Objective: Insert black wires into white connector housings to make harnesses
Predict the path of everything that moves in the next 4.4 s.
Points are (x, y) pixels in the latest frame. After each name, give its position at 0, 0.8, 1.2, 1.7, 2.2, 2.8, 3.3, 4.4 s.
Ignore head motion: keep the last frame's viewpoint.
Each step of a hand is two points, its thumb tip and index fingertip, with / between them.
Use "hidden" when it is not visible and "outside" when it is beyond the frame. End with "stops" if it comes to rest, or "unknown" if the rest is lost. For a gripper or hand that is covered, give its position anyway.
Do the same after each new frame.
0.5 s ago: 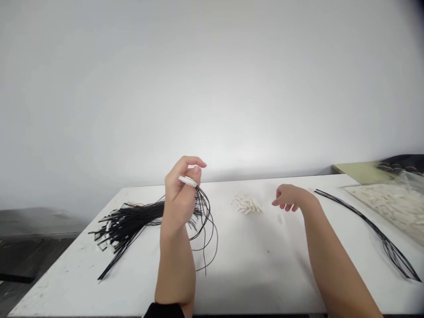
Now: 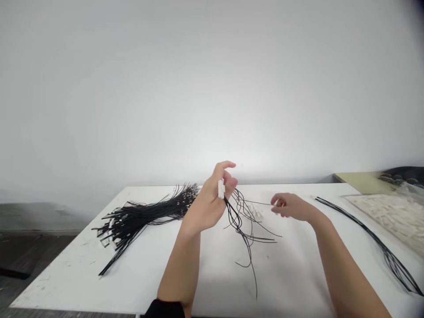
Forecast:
black wire harness with white connectors: (240, 226) (247, 226) (245, 234) (251, 228) (249, 219) (247, 218) (247, 212) (242, 217)
small white connector housing: hidden (325, 166) (291, 175) (253, 186) (246, 177) (245, 176) (240, 170) (236, 166)
left hand: (234, 177)/(238, 168) (242, 195)/(240, 203) (256, 194)/(257, 200) (250, 176)/(253, 190) (245, 171)/(242, 186) (244, 170)/(242, 190) (239, 167)/(242, 184) (237, 164)/(244, 173)
right hand: (271, 208)/(273, 207) (310, 170)/(336, 165) (291, 178)/(295, 178) (264, 184)/(258, 179) (255, 187)/(256, 177) (254, 184)/(254, 179) (243, 197)/(244, 206) (240, 198)/(242, 204)

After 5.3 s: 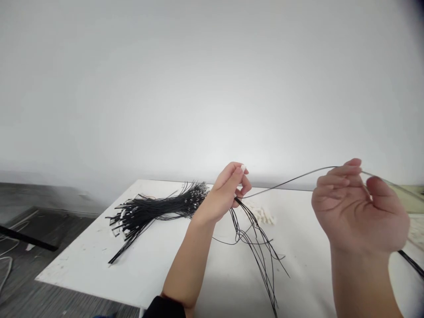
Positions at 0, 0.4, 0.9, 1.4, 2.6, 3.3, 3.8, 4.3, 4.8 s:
black wire harness with white connectors: (254, 226) (257, 229) (267, 231) (269, 231) (270, 236) (269, 236) (263, 224) stops
small white connector housing: (243, 168) (248, 171) (261, 179) (263, 181) (268, 191) (266, 190) (253, 176) (257, 178) (257, 177)
left hand: (245, 166)/(246, 177) (251, 169)/(248, 182) (263, 175)/(258, 188) (266, 178)/(263, 192) (274, 187)/(267, 200) (273, 189)/(265, 201) (257, 171)/(252, 186) (260, 172)/(256, 187) (258, 171)/(258, 186)
right hand: (364, 179)/(350, 165) outside (294, 191)/(293, 188) (290, 192)/(292, 194) (286, 196)/(288, 196) (286, 199)/(284, 199) (283, 215)/(287, 216) (268, 215)/(265, 216) (274, 211)/(271, 214)

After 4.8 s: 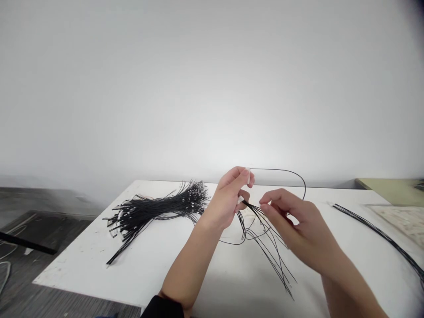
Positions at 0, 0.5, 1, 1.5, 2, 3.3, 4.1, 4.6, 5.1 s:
black wire harness with white connectors: (258, 219) (257, 219) (257, 219) (259, 222) (260, 223) (255, 209) (249, 204) (258, 208) (258, 208)
small white connector housing: (249, 174) (243, 171) (245, 173) (255, 178) (259, 179) (233, 166) (222, 163) (237, 170) (242, 171)
left hand: (250, 168)/(250, 182) (245, 165)/(246, 180) (249, 167)/(246, 181) (259, 175)/(259, 184) (263, 180)/(260, 186) (234, 159)/(235, 174) (226, 157)/(226, 166) (241, 163)/(243, 173) (245, 163)/(247, 175)
right hand: (265, 207)/(263, 210) (384, 167)/(364, 170) (385, 166)/(395, 163) (290, 190)/(288, 193) (292, 189)/(291, 198) (282, 197)/(305, 165) (271, 216)/(280, 229) (270, 209)/(263, 196) (267, 202)/(259, 196)

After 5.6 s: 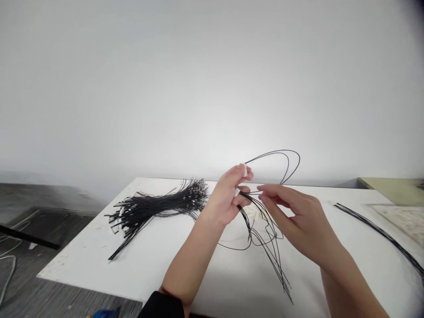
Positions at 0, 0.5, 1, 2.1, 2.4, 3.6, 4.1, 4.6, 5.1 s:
black wire harness with white connectors: (260, 207) (261, 209) (264, 212) (263, 214) (263, 214) (262, 224) (262, 214) (257, 204) (258, 206)
small white connector housing: (245, 170) (249, 172) (250, 172) (251, 175) (251, 175) (267, 187) (253, 175) (238, 167) (245, 171)
left hand: (248, 163)/(250, 174) (251, 164)/(255, 177) (252, 165)/(254, 176) (254, 167)/(250, 184) (254, 166)/(250, 184) (272, 184)/(266, 195) (254, 168)/(251, 183) (244, 162)/(243, 172) (250, 164)/(250, 176)
right hand: (266, 201)/(259, 192) (266, 203)/(261, 205) (325, 180)/(319, 178) (299, 186)/(300, 189) (298, 190)/(299, 190) (280, 191)/(279, 189) (284, 189)/(286, 184) (263, 205)/(258, 201) (260, 203)/(257, 206)

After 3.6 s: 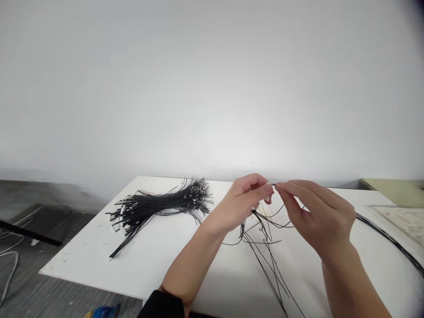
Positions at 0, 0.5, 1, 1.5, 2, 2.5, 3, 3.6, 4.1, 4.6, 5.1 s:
black wire harness with white connectors: (264, 224) (264, 214) (259, 204) (260, 206) (262, 208) (262, 203) (266, 211) (265, 215) (266, 218) (267, 223) (266, 223)
small white connector housing: (269, 187) (255, 174) (240, 167) (247, 171) (249, 172) (246, 170) (256, 176) (259, 179) (266, 179) (269, 188) (268, 188)
left hand: (275, 184)/(269, 195) (257, 168)/(253, 183) (246, 161)/(244, 171) (253, 164)/(252, 176) (255, 165)/(253, 177) (253, 163)/(250, 175) (260, 170)/(252, 184) (263, 173)/(258, 185) (269, 179)/(265, 188) (274, 183)/(270, 195) (273, 184)/(268, 196)
right hand: (282, 191)/(281, 189) (286, 190)/(289, 184) (265, 205)/(260, 200) (261, 203)/(259, 205) (287, 182)/(281, 187) (384, 156)/(373, 162) (340, 173)/(347, 171) (292, 190)/(293, 193) (294, 189)/(299, 201) (285, 191)/(284, 190) (283, 191)/(280, 190)

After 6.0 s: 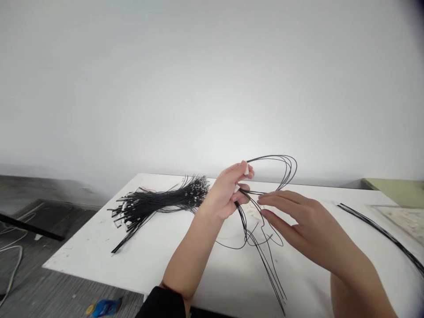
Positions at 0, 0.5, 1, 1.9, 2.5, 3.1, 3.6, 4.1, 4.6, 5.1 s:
black wire harness with white connectors: (258, 201) (263, 201) (263, 199) (268, 208) (268, 211) (269, 219) (269, 220) (269, 219) (259, 198) (258, 194)
small white connector housing: (247, 168) (248, 168) (247, 167) (256, 174) (259, 178) (267, 186) (267, 187) (268, 187) (241, 165) (236, 163)
left hand: (253, 162)/(252, 174) (253, 161)/(252, 174) (252, 160)/(252, 175) (258, 165)/(254, 182) (262, 170)/(259, 186) (271, 179)/(267, 193) (273, 180)/(269, 195) (273, 178)/(268, 194) (247, 158)/(246, 170) (239, 154)/(240, 166)
right hand: (270, 214)/(259, 205) (303, 193)/(289, 190) outside (296, 191)/(295, 186) (295, 191)/(296, 192) (287, 189)/(286, 189) (287, 192)/(287, 196) (284, 191)/(283, 191) (283, 225)/(265, 222) (273, 215)/(263, 210)

